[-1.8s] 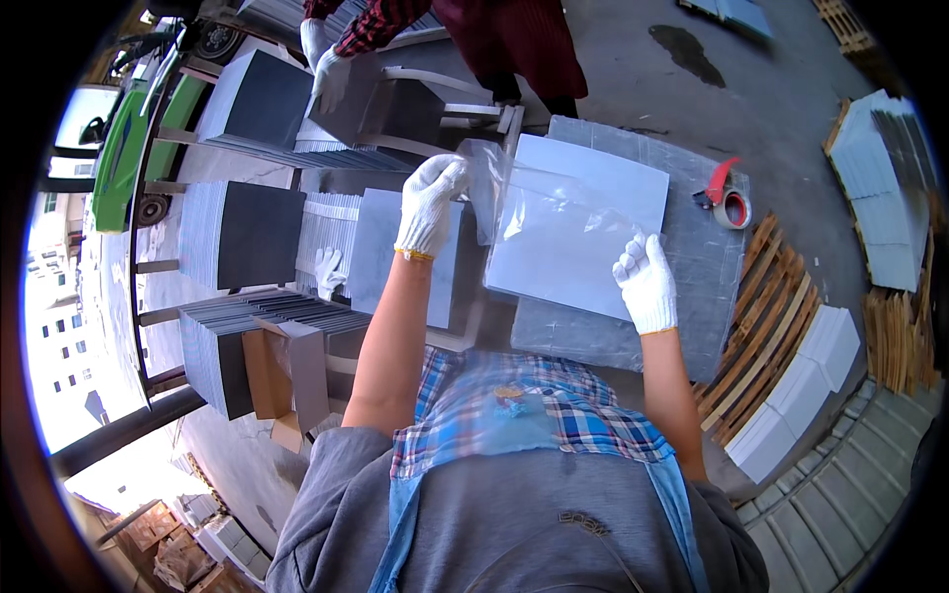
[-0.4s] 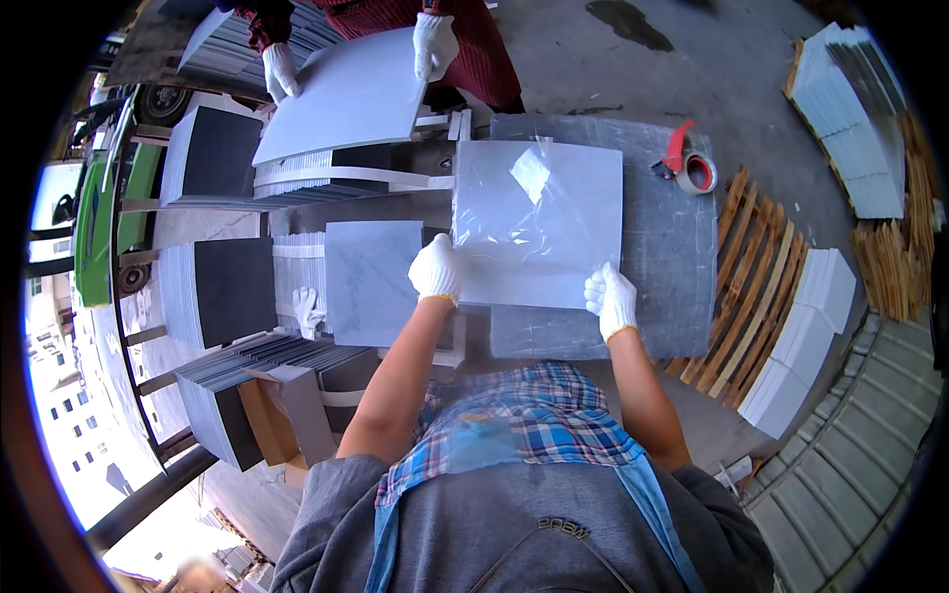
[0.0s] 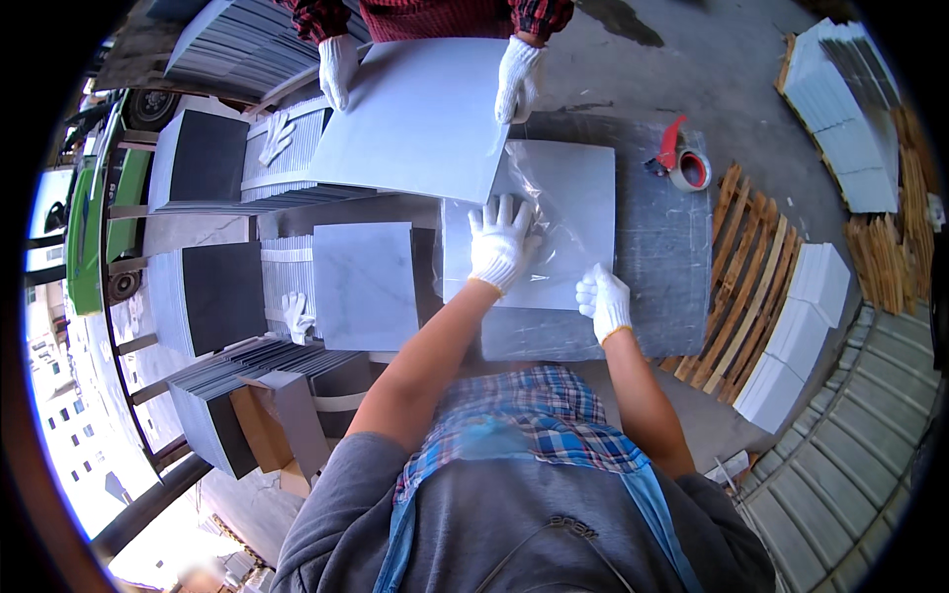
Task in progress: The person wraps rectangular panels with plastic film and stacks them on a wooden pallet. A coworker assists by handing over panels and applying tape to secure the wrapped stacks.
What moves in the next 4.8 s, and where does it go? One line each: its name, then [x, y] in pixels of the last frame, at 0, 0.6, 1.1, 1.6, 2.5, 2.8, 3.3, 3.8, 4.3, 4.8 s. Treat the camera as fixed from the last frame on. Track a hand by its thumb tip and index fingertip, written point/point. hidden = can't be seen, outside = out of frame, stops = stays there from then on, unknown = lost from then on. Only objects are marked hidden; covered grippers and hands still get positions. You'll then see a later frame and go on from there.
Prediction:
clear plastic film sheet: [526, 230] [531, 235] [536, 228] [550, 249] [522, 297] hidden hidden hidden hidden hidden
stack of grey square panels: [534, 225] [534, 225] [534, 225] [534, 225] [534, 225] [534, 225] [531, 219] [532, 218] [537, 226] [615, 210]
left hand: [535, 238]/[524, 207] [563, 244]/[531, 197] [547, 233]/[529, 197] [480, 207]/[464, 190] [442, 222]/[446, 211] [434, 214]/[443, 218] [427, 235]/[452, 239] [467, 250]/[474, 248] [481, 265]/[475, 272] [634, 308]/[573, 259]
right hand: [598, 261]/[592, 279] [512, 313]/[511, 306] [552, 220]/[556, 198] [574, 181]/[595, 148] [601, 291]/[626, 229] [614, 310]/[637, 265] [590, 304]/[626, 276] [577, 298]/[626, 277] [578, 320]/[628, 279] [572, 329]/[650, 294]

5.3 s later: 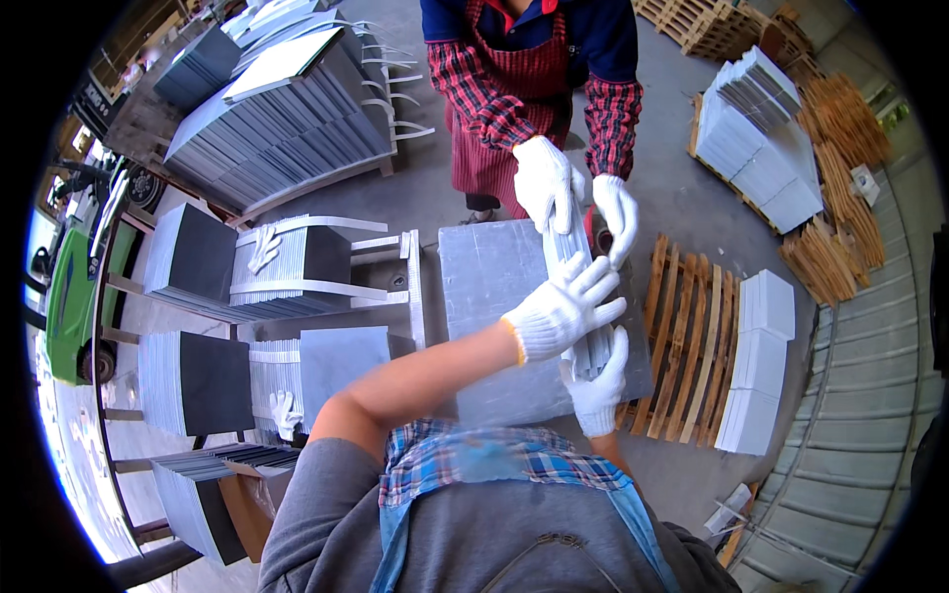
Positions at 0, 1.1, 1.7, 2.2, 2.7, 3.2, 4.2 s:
stack of grey square panels: [577, 289] [593, 297] [596, 279] [591, 278] [589, 272] stops
left hand: [585, 322]/[617, 299] [591, 332]/[633, 308] [597, 329]/[632, 307] [600, 332]/[632, 311] [593, 332]/[631, 307] [590, 324]/[631, 296] [589, 322]/[628, 293]
right hand: [563, 363]/[620, 328] [637, 360]/[632, 336] [597, 351]/[661, 327] [606, 347]/[653, 329] [606, 347]/[668, 328] [595, 342]/[651, 319] [590, 332]/[639, 313]

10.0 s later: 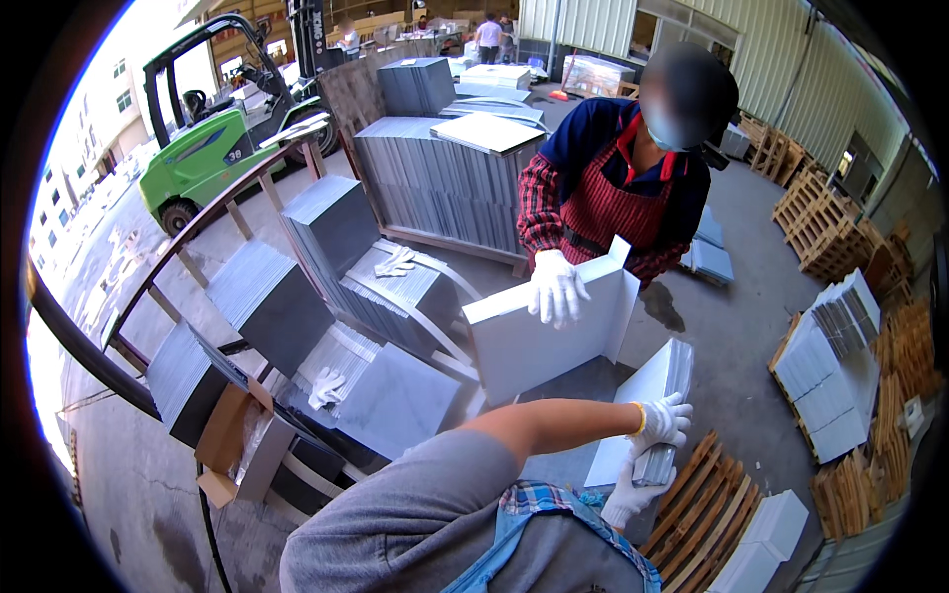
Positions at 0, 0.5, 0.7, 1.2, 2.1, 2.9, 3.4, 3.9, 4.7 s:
stack of grey square panels: [649, 412] [650, 411] [651, 412] [656, 418] [648, 431] [639, 449] hidden hidden hidden
white cardboard box: [549, 326] [549, 326] [549, 326] [549, 326] [549, 326] [754, 331] [784, 385] [737, 438] [716, 395]
left hand: [632, 453]/[673, 446] [633, 454]/[675, 447] [634, 455]/[675, 447] [634, 457]/[681, 437] [674, 319]/[669, 291] [730, 291]/[720, 246] [770, 292]/[765, 231] [749, 403]/[779, 375] [691, 400]/[711, 380]
right hand: [628, 460]/[674, 468] [630, 458]/[671, 469] [631, 456]/[671, 469] [629, 464]/[668, 475] [621, 466]/[660, 476] [620, 464]/[658, 473] [619, 462]/[637, 461] [608, 478]/[630, 473] [586, 482]/[623, 478]

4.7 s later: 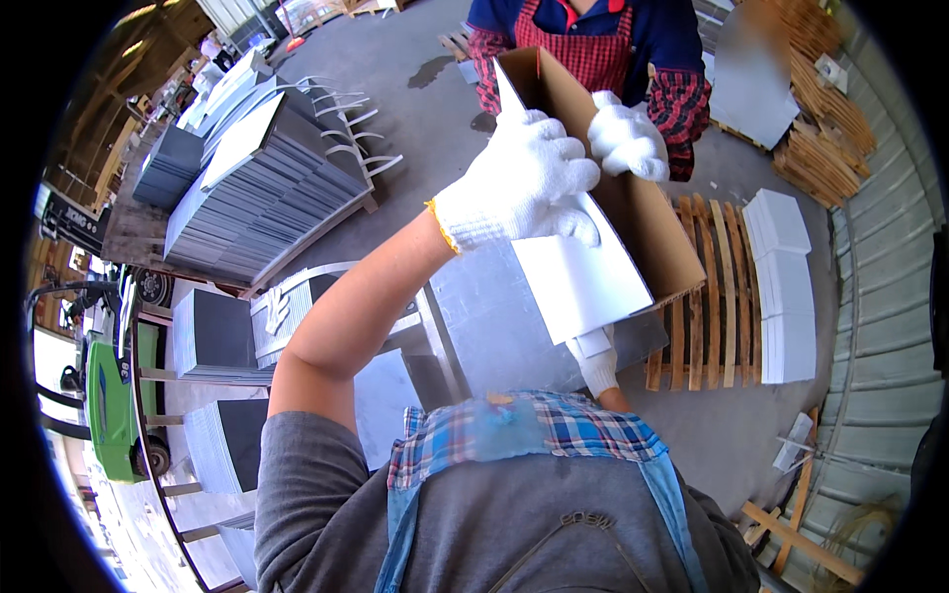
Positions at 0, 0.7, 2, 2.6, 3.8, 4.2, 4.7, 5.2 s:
white cardboard box: [593, 208] [583, 212] [575, 244] [585, 253] [567, 251] [565, 257] [570, 252] [572, 250]
left hand: [580, 220]/[585, 182] [591, 230]/[582, 190] [564, 270]/[565, 245] [568, 269]/[578, 239] [616, 258]/[607, 242] [602, 240]/[600, 198] [580, 206]/[543, 182] [573, 207]/[547, 191]
right hand: [570, 337]/[600, 308] [575, 344]/[604, 317] [629, 275]/[645, 239] [608, 304]/[651, 270] [596, 310]/[628, 281] [589, 310]/[624, 280] [589, 318]/[651, 282] [572, 323]/[621, 307]

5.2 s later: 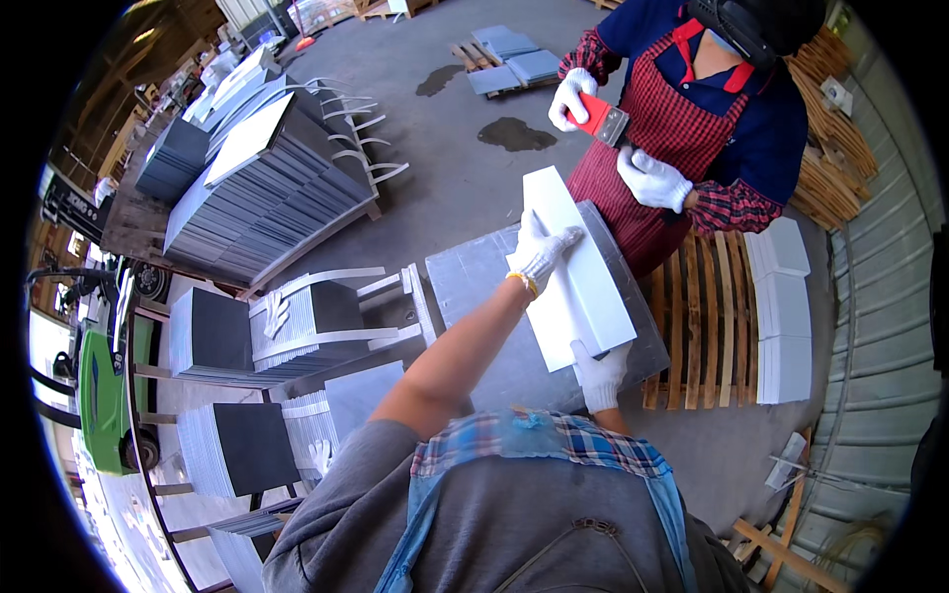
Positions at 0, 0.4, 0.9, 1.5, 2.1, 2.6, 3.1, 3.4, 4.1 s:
left hand: [577, 231]/[550, 213] [578, 228]/[553, 212] [577, 228]/[551, 209] [568, 219]/[551, 213] [556, 218]/[545, 212] [545, 220]/[552, 216] [628, 305]/[620, 296] [621, 275]/[609, 267] [565, 345]/[591, 344]
right hand: [573, 345]/[622, 328] [574, 345]/[618, 327] [575, 343]/[614, 328] [565, 351]/[605, 335] [573, 329]/[637, 308] [575, 327]/[628, 309] stops

